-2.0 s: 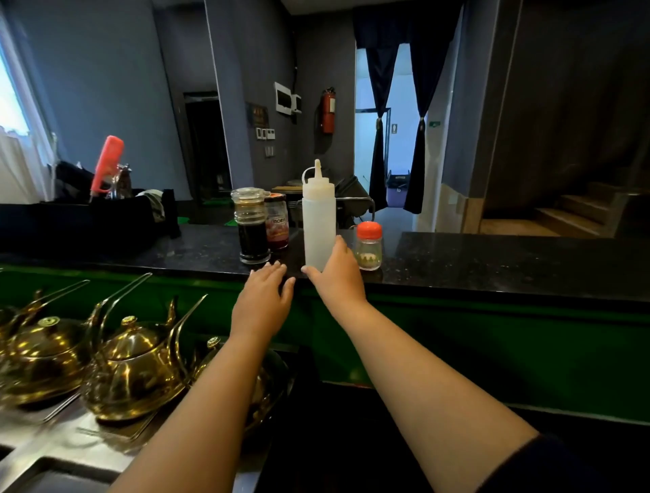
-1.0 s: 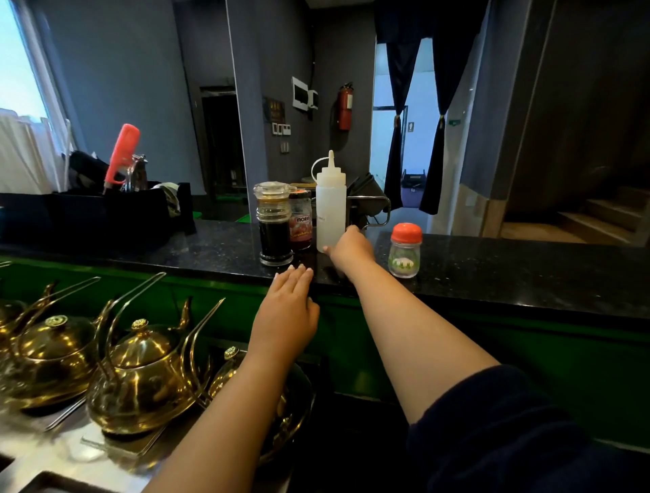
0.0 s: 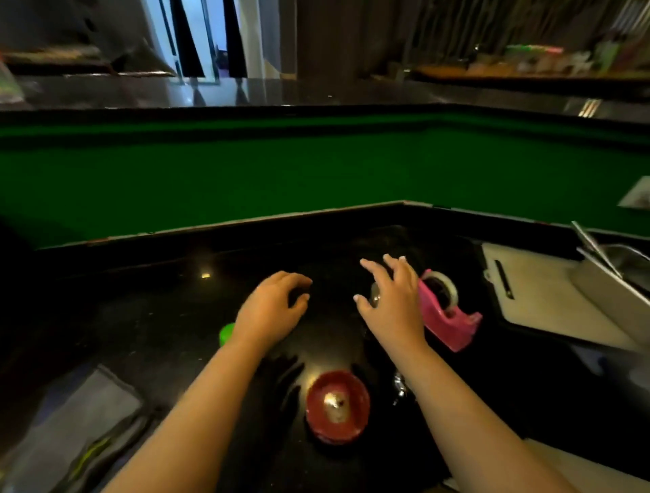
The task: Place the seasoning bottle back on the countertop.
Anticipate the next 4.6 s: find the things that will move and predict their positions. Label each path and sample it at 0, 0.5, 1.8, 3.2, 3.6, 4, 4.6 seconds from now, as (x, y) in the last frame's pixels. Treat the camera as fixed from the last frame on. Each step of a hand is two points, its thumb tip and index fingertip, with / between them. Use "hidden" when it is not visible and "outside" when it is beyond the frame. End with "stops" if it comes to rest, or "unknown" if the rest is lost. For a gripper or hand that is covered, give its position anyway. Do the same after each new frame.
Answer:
glass cruet of dark sauce: (376, 295) (384, 300) (92, 319) outside outside outside outside
green-lidded seasoning shaker: (226, 335) (226, 335) (224, 343) outside outside outside outside
left hand: (307, 297)/(310, 278) (389, 328)/(375, 295) (135, 334)/(108, 300) outside outside outside outside
right hand: (356, 294)/(364, 258) (394, 328)/(406, 287) (213, 352)/(226, 327) outside outside outside (56, 181)/(49, 146)

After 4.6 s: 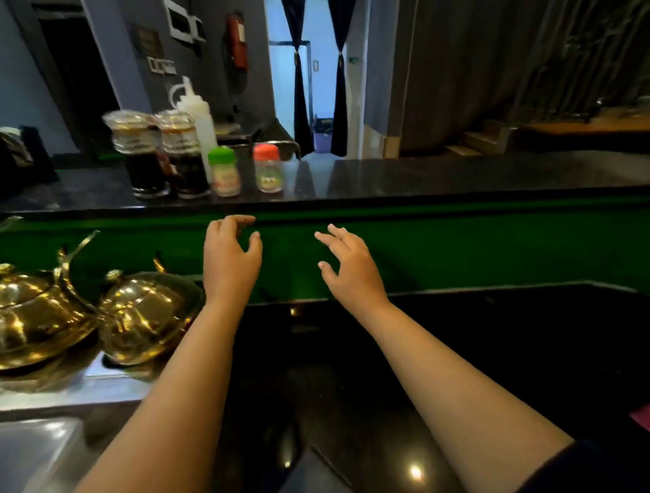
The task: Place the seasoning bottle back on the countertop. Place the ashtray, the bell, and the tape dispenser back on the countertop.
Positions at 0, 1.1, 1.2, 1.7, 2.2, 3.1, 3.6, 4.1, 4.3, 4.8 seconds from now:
red round ashtray: hidden outside outside (637, 464) (640, 224) (573, 165) (569, 159) (584, 156) stops
chrome service bell: hidden outside outside outside outside (647, 155) outside outside stops
pink tape dispenser: (642, 417) (642, 417) (642, 417) (642, 417) (642, 417) (642, 417) (642, 417) (642, 417) (642, 417) outside
left hand: (256, 232)/(250, 217) outside outside outside outside (635, 163)/(600, 143) (623, 158)/(606, 137) (649, 176)/(637, 158) outside outside
right hand: (322, 261)/(318, 230) outside outside outside outside (637, 160)/outside (648, 159)/outside outside outside outside

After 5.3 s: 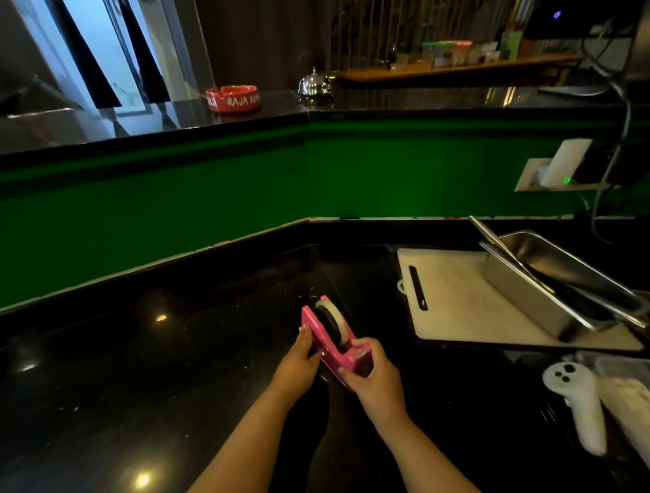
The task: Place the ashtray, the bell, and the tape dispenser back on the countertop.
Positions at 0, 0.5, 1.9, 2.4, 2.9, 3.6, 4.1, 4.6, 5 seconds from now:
chrome service bell: (315, 87) (315, 87) (315, 87) (315, 87) (312, 89) (322, 90) (410, 82) stops
pink tape dispenser: (336, 340) (289, 266) (359, 81) stops
left hand: (319, 348)/(311, 316) (261, 281)/(255, 249) (343, 99)/(350, 90) (323, 105)/(312, 96) (311, 117)/(295, 98) (294, 120)/(285, 102) (378, 118)/(382, 96) (381, 120)/(374, 101) (363, 108)/(347, 107)
right hand: (333, 370)/(347, 346) (284, 296)/(305, 270) (356, 74)/(377, 65) (352, 89)/(378, 70) (299, 98)/(328, 73) (308, 97)/(333, 74) (391, 90)/(424, 72) (393, 97)/(422, 72) (395, 97)/(421, 75)

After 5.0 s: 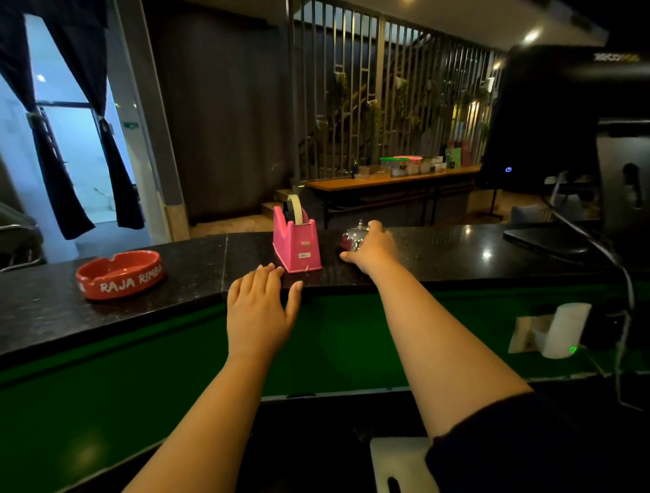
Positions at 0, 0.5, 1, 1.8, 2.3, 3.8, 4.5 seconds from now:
red round ashtray: (120, 274) (120, 274) (120, 274) (152, 261) (130, 267) hidden hidden
left hand: (296, 283)/(280, 274) (291, 285)/(277, 267) (77, 325)/(52, 313) (75, 326)/(53, 300) (31, 366)/(32, 312) unknown
right hand: (342, 253)/(372, 226) (342, 256)/(383, 245) (148, 290)/(185, 259) (125, 276)/(195, 240) (107, 305)/(159, 284) unknown

